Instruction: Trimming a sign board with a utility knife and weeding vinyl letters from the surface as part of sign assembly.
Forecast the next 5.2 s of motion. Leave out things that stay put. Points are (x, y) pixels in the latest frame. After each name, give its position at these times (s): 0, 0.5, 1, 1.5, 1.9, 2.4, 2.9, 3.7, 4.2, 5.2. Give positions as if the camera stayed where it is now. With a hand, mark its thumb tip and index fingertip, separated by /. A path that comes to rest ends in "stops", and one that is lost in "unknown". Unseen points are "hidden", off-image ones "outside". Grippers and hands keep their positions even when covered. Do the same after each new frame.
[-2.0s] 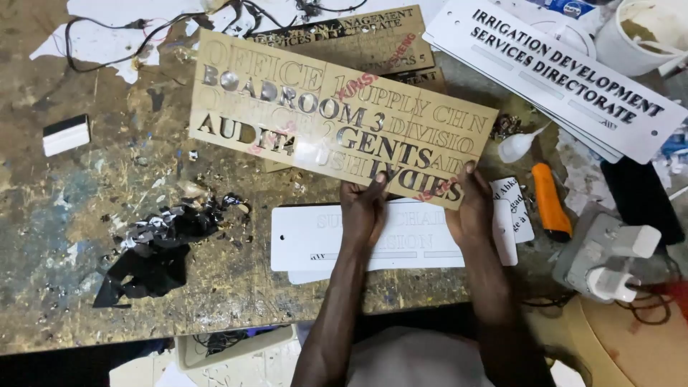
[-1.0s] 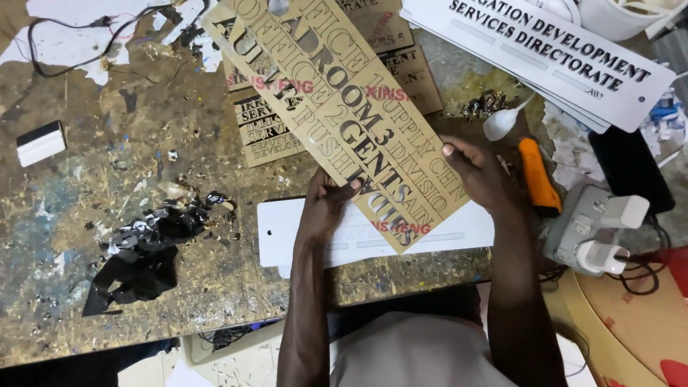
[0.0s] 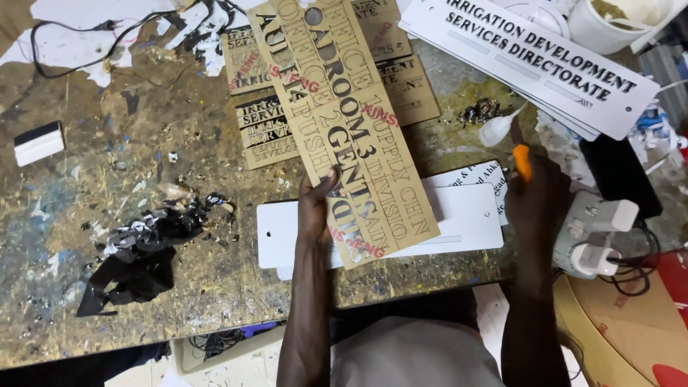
brown lettered sheet (BOADROOM 3 / GENTS): (340, 120) (280, 131) (341, 82) (352, 102) (336, 105) (336, 108) (320, 103) (253, 121) (321, 120) (317, 125)
orange utility knife: (522, 163) (536, 155) (431, 162) (433, 176) (413, 156) (409, 159) (438, 159) (423, 170) (407, 171) (375, 187)
left hand: (336, 174)/(331, 156) (277, 184)/(275, 166) (334, 112)/(326, 98) (343, 153)/(342, 140) (341, 158)/(337, 148) (336, 165)/(335, 157) (329, 143)/(317, 140) (259, 154)/(250, 146) (329, 176)/(320, 161) (322, 161)/(316, 152)
right hand: (518, 177)/(530, 153) (546, 162)/(559, 135) (429, 178)/(445, 141) (429, 185)/(443, 153) (402, 169)/(408, 152) (403, 163)/(403, 179) (440, 149)/(424, 168) (424, 171)/(414, 167) (405, 189)/(405, 155) (375, 204)/(369, 169)

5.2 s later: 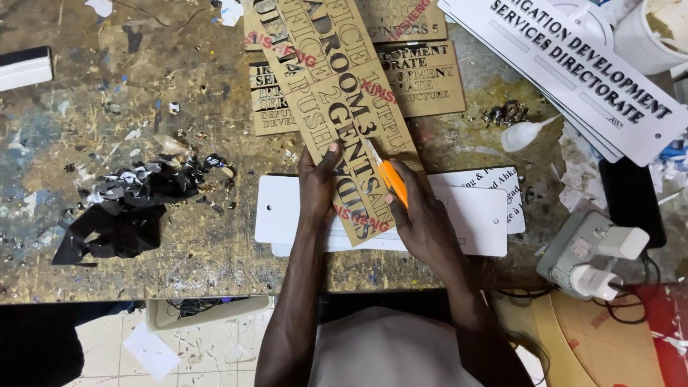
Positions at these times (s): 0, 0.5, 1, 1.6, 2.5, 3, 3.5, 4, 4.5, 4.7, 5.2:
brown lettered sheet (BOADROOM 3 / GENTS): (338, 102) (332, 103) (337, 108) (330, 102) (331, 69) (326, 66) (324, 61) (322, 68) stops
orange utility knife: (392, 180) (385, 180) (386, 184) (394, 202) (400, 182) (389, 173) (396, 184) (406, 202) (413, 210) stops
left hand: (337, 142)/(331, 131) (333, 145)/(327, 134) (336, 146)/(333, 136) (335, 142)/(327, 128) (331, 114)/(319, 98) (325, 107)/(316, 96) (319, 112)/(314, 104) (322, 107)/(315, 98) (319, 116)/(312, 105) (319, 114)/(312, 105) (324, 109)/(316, 98)
right hand: (388, 197)/(387, 159) (388, 196)/(380, 156) (391, 206)/(385, 165) (397, 229)/(389, 187) (402, 206)/(397, 166) (393, 199)/(384, 157) (398, 207)/(388, 167) (408, 225)/(399, 184) (412, 229)/(403, 187) (414, 230)/(405, 189) (417, 233)/(409, 194)

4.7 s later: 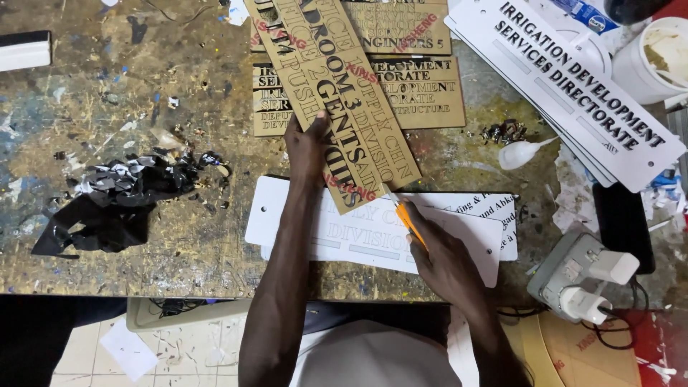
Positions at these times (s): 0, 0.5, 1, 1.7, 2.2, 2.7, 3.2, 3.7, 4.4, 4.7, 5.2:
brown lettered sheet (BOADROOM 3 / GENTS): (328, 72) (327, 75) (326, 77) (313, 101) (331, 92) (361, 112) (369, 123) (369, 117) (369, 113) (369, 125) (370, 124)
orange utility knife: (409, 220) (408, 224) (411, 230) (434, 214) (442, 198) (446, 165) (446, 152) (445, 186) (436, 193) (456, 191) (456, 179)
left hand: (320, 121)/(313, 111) (325, 116)/(318, 104) (320, 118)/(315, 107) (305, 124)/(303, 119) (322, 149)/(314, 128) (338, 165)/(340, 152) (346, 168)/(349, 156) (338, 178)/(344, 155) (347, 174)/(349, 158) (351, 171)/(354, 162) (353, 170)/(355, 165)
right hand: (409, 242)/(402, 200) (412, 246)/(405, 206) (416, 252)/(409, 211) (424, 213)/(427, 190) (438, 197)/(434, 175) (442, 170)/(434, 147) (436, 161)/(438, 130) (433, 186)/(425, 159) (420, 190)/(421, 183) (405, 181)/(400, 183) (402, 177)/(397, 179)

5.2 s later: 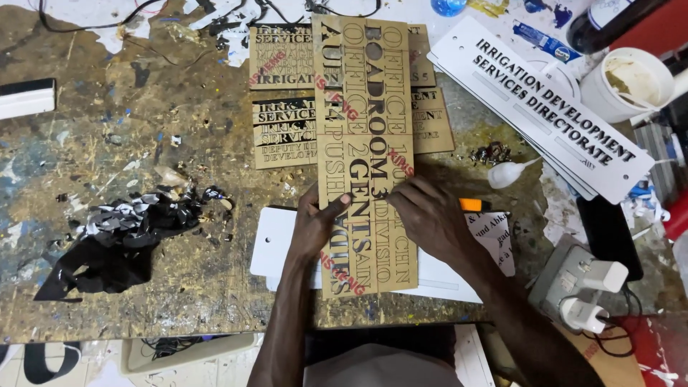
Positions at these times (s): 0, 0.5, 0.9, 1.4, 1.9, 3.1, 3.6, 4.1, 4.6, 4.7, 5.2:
brown lettered sheet (BOADROOM 3 / GENTS): (365, 156) (368, 158) (370, 161) (369, 161) (355, 163) (351, 159) (349, 164) (348, 164) (353, 167) stops
orange utility knife: (447, 201) (451, 202) (459, 199) (462, 199) (417, 251) (411, 240) (413, 260) (413, 271) stops
left hand: (352, 199)/(353, 194) (346, 203)/(349, 191) (348, 203)/(353, 186) (349, 202)/(348, 184) (347, 198)/(347, 187) (343, 195)/(345, 187) (340, 196)/(342, 187) (344, 199)/(345, 187) stops
right hand: (397, 202)/(393, 204) (404, 202)/(399, 204) (413, 200)/(407, 205) (418, 198)/(410, 201) (403, 195)/(397, 199) (395, 184)/(392, 183) (396, 206)/(391, 209) (398, 214)/(398, 217) stops

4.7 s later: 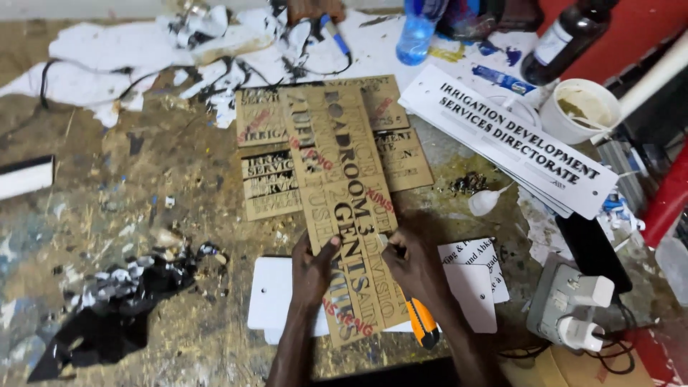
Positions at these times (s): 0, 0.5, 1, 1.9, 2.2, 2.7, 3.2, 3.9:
orange utility knife: (414, 304) (418, 305) (413, 280) (404, 259) (405, 261) (409, 268) (411, 276) (413, 272)
right hand: (391, 247)/(395, 253) (391, 249)/(393, 249) (400, 238)/(394, 240) (376, 207)/(375, 212) (375, 209)/(374, 214) (385, 212)/(382, 218) (385, 220)/(383, 227) (382, 218)/(383, 224)

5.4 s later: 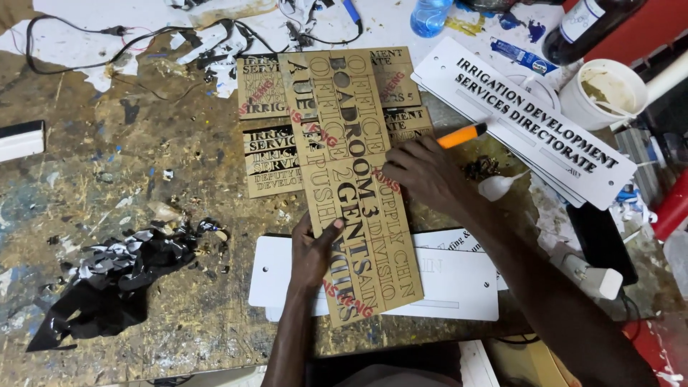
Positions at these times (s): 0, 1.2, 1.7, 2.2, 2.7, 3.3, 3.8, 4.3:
brown lettered sheet (BOADROOM 3 / GENTS): (349, 181) (352, 183) (351, 185) (353, 183) (356, 189) (353, 185) (348, 182) (328, 188)
orange utility knife: (445, 142) (433, 134) (436, 138) (443, 145) (448, 158) (464, 147) (455, 132) (452, 167)
left hand: (345, 221)/(347, 209) (345, 221)/(346, 206) (345, 220)/(346, 207) (345, 221)/(345, 207) (347, 222)/(348, 210) (336, 226)/(335, 219) (341, 231)/(337, 219) (344, 231)/(332, 213)
right hand: (405, 171)/(389, 171) (390, 168)/(389, 171) (399, 169)/(391, 168) (398, 168)/(396, 167) (406, 173)/(392, 165) (415, 164)/(406, 162) (409, 152)/(396, 149) (404, 172)/(383, 154)

